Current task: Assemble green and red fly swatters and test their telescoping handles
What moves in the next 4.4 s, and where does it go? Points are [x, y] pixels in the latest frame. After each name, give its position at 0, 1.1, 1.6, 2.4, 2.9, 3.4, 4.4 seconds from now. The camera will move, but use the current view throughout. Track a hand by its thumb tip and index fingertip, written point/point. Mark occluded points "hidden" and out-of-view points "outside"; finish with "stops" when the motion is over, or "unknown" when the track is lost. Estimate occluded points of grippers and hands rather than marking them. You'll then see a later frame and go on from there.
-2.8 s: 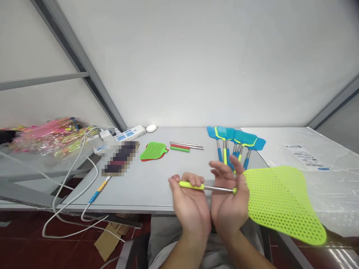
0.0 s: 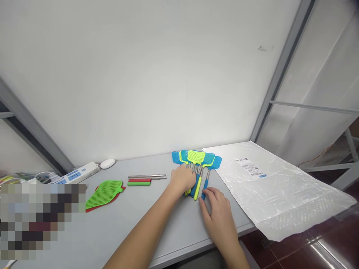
green handle grip: [139, 184] [139, 184] [139, 184] [140, 189] [139, 189] [150, 185] [137, 176]
telescoping metal rod: [148, 178] [148, 178] [152, 181] [162, 174] [170, 168] [175, 166] [165, 173]
left hand: [193, 171]/[191, 177] [139, 191]/[139, 190] [142, 195]/[140, 188] [147, 197]/[143, 190] [146, 191]/[144, 191] [151, 189]/[153, 191] [119, 165]/[137, 167]
right hand: [202, 199]/[201, 192] [156, 180]/[160, 184] [160, 175]/[161, 178] unknown

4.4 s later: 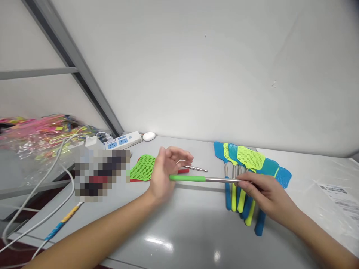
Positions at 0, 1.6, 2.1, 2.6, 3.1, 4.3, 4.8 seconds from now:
green mesh swatter head: [143, 168] [143, 168] [143, 168] [143, 168] [143, 168] hidden [235, 165]
green handle grip: [188, 178] [198, 184] [207, 181] [212, 193] [196, 196] [163, 187] [173, 214]
telescoping metal rod: [222, 180] [225, 184] [236, 177] [236, 183] [210, 185] [182, 167] [198, 194]
left hand: [164, 150]/[185, 159] [198, 183]/[200, 183] [190, 188]/[189, 189] [196, 206]/[182, 205] [206, 192]/[208, 196] [183, 167]/[186, 176] [203, 189]/[199, 200]
right hand: [239, 183]/[236, 190] [236, 184]/[232, 189] [248, 177]/[243, 182] [247, 178]/[243, 182] [216, 180]/[215, 185] unknown

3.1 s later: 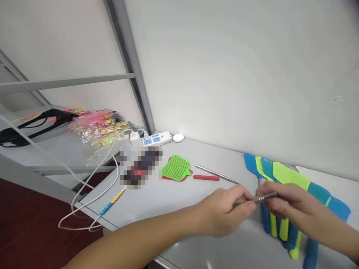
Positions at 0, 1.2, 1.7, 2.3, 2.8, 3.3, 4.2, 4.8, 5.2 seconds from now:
green mesh swatter head: [177, 168] hidden [284, 180] [307, 184] [329, 184] [299, 187] [298, 191] [321, 201] [323, 199]
green handle grip: [237, 205] [200, 189] [214, 216] [224, 223] [255, 227] [234, 242] [222, 232] [228, 216] [228, 228]
telescoping metal rod: [261, 198] [225, 172] [238, 204] [242, 195] [275, 193] [251, 210] [251, 214] [257, 211] [262, 213]
left hand: [257, 204]/[254, 209] [225, 172]/[228, 183] [243, 200]/[239, 210] [254, 180]/[240, 201] [277, 169]/[277, 202] [257, 198]/[263, 213] [264, 204]/[263, 230] [267, 205]/[271, 226] [259, 221]/[265, 233]

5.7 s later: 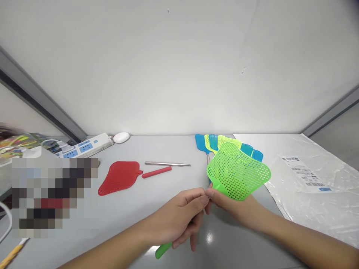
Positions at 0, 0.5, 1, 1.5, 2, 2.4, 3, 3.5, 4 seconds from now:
green mesh swatter head: [237, 171] [245, 171] [244, 175] [280, 145] [318, 164] [324, 162] [351, 127] [356, 125] hidden
green handle grip: [165, 247] [160, 248] [156, 243] [151, 222] [147, 207] [137, 187] [106, 162] [120, 175] [135, 179]
telescoping metal rod: [204, 202] [208, 199] [209, 186] [210, 174] [238, 185] [231, 175] [217, 149] [234, 152] [252, 179]
left hand: [207, 196]/[210, 215] [205, 200]/[203, 218] [209, 199]/[203, 216] [190, 181]/[179, 197] [207, 197]/[198, 203] [195, 184]/[188, 188] [158, 160]/[152, 165] [174, 168]/[164, 172] [192, 186]/[175, 179]
right hand: [207, 190]/[212, 210] [212, 185]/[215, 195] [209, 192]/[209, 204] [238, 152]/[248, 170] [210, 181]/[225, 197] [219, 165]/[232, 183] [254, 132]/[263, 151] [243, 141]/[248, 158] [223, 166]/[235, 183]

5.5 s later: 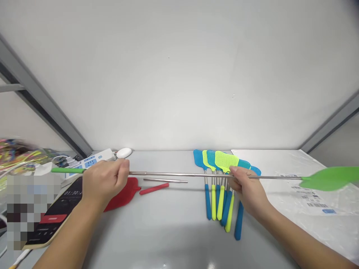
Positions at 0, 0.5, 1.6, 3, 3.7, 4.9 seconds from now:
green mesh swatter head: [333, 179] [305, 166] hidden hidden hidden hidden
green handle grip: [68, 170] [30, 170] [166, 181] [187, 208] [164, 186] [165, 184]
telescoping metal rod: [192, 175] [163, 168] [256, 175] [267, 182] [258, 181] [251, 174]
left hand: [122, 165]/[116, 178] [90, 164]/[98, 168] [168, 184]/[162, 182] [175, 204]/[184, 214] [153, 182]/[154, 190] [154, 176]/[148, 194]
right hand: [230, 166]/[245, 185] [242, 157]/[255, 177] [234, 164]/[243, 184] [218, 184]/[228, 205] [232, 172]/[238, 192] [241, 163]/[251, 183]

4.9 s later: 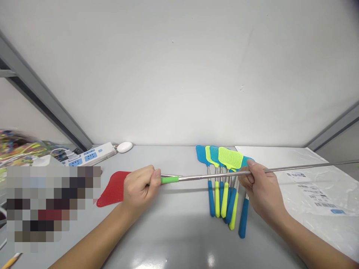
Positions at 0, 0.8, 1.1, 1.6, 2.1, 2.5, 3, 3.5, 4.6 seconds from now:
green mesh swatter head: hidden outside outside [345, 157] [331, 164] [335, 168] [296, 174] [291, 179] [253, 163]
green handle grip: [167, 180] [183, 194] [186, 196] [157, 176] [155, 174] [188, 196] [154, 174] [176, 189] [165, 178]
telescoping metal rod: [261, 171] [266, 177] [268, 178] [242, 167] [236, 170] [254, 185] [216, 175] [222, 186] [201, 173]
left hand: [155, 172]/[149, 190] [190, 197]/[182, 195] [192, 199]/[186, 194] [163, 173]/[154, 182] [151, 165]/[139, 184] [187, 191]/[184, 202] [149, 167]/[141, 186] [168, 177]/[157, 196] [170, 176]/[163, 186]
right hand: [248, 159]/[259, 181] [235, 170]/[242, 194] [233, 171]/[239, 197] [257, 153]/[255, 175] [245, 158]/[258, 178] [235, 172]/[243, 194] [258, 161]/[247, 181] [255, 164]/[230, 160] unknown

